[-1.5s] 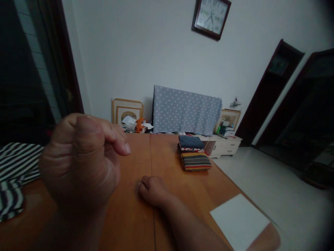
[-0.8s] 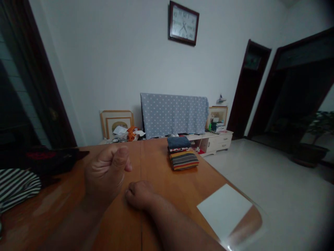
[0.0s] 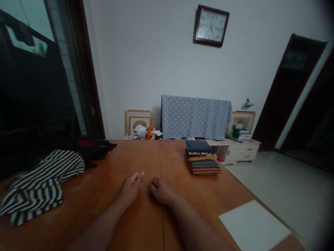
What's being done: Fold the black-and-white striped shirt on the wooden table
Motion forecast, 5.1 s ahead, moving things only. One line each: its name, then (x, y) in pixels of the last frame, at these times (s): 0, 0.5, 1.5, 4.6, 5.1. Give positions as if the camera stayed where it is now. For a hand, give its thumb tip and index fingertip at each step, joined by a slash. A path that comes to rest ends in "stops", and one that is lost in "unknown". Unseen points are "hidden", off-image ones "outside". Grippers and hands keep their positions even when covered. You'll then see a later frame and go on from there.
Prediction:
left hand: (145, 173)/(141, 184) (146, 174)/(142, 184) (152, 181)/(148, 188) (200, 175)/(198, 166) (198, 175)/(198, 168)
right hand: (151, 186)/(152, 189) (151, 185)/(153, 190) (151, 183)/(153, 186) (210, 158)/(211, 162) (206, 159)/(206, 159)

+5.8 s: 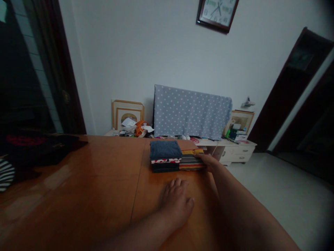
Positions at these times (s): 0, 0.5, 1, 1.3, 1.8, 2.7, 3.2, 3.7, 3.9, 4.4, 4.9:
left hand: (193, 200)/(191, 188) (193, 201)/(191, 189) (193, 200)/(191, 190) (192, 199)/(191, 191) (193, 200)/(191, 192) (186, 203)/(187, 205) outside outside unknown

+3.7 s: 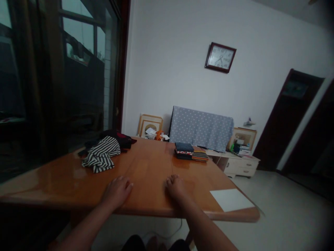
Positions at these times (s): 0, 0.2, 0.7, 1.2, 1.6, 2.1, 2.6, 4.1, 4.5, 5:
left hand: (132, 184)/(130, 184) (131, 184)/(129, 187) (130, 185)/(129, 188) (130, 186)/(129, 189) (130, 186)/(128, 189) (131, 182)/(129, 187) (133, 180)/(130, 186) (134, 185)/(130, 186) (127, 177)/(126, 181) (107, 168)/(101, 164)
right hand: (169, 181)/(169, 181) (168, 183)/(169, 184) (168, 184)/(168, 185) (168, 185)/(169, 185) (168, 186)/(170, 190) (158, 169)/(159, 167) (155, 171)/(156, 174) (154, 176)/(156, 178) stops

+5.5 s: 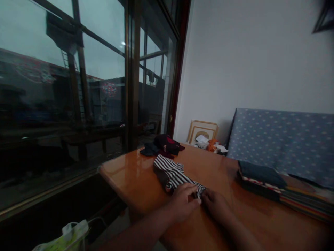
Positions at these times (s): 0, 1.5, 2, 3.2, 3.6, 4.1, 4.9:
black-and-white striped shirt: (175, 176) (191, 190) (191, 191) (185, 187) (187, 189) (190, 190) (187, 187)
left hand: (199, 203)/(200, 190) (149, 163)/(148, 160) (181, 182)/(182, 172) (168, 163)/(164, 158) (178, 169)/(174, 163) (192, 183)/(191, 183) (188, 203)/(192, 201)

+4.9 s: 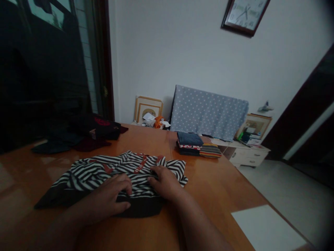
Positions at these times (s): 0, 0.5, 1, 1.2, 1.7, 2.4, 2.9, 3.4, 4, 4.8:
black-and-white striped shirt: (125, 181) (127, 182) (129, 180) (129, 178) (131, 177) (130, 180) (130, 177) (145, 180) (136, 206) (141, 190)
left hand: (126, 203)/(131, 197) (126, 184)/(127, 189) (127, 178)/(128, 180) (130, 193)/(134, 180) (132, 188)/(132, 185) (131, 180)/(139, 171) (113, 168)/(125, 169) (64, 163)/(63, 177) (137, 220)/(134, 204) (96, 162)/(91, 157)
right hand: (150, 179)/(149, 170) (148, 176)/(147, 172) (143, 182)/(144, 187) (147, 174)/(148, 180) (151, 169)/(151, 176) (139, 180)/(139, 189) (168, 162)/(165, 162) (208, 151)/(204, 149) (144, 195)/(144, 188) (183, 151)/(183, 152)

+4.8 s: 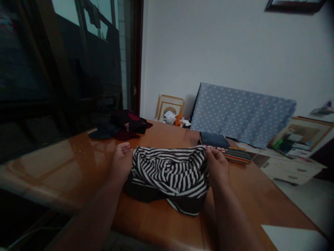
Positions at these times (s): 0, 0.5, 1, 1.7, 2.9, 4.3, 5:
black-and-white striped shirt: (169, 178) (169, 181) (168, 174) (172, 179) (166, 180) (162, 184) (165, 185)
left hand: (133, 148)/(130, 145) (167, 176)/(159, 179) (133, 144)/(133, 145) (124, 147)/(121, 147) (133, 145)/(139, 146) (135, 149)/(136, 154) (161, 175)/(160, 163)
right hand: (209, 149)/(208, 150) (172, 179)/(174, 175) (211, 151)/(212, 153) (216, 154)/(217, 152) (175, 172)/(175, 172) (172, 190)/(163, 190) (187, 159)/(189, 162)

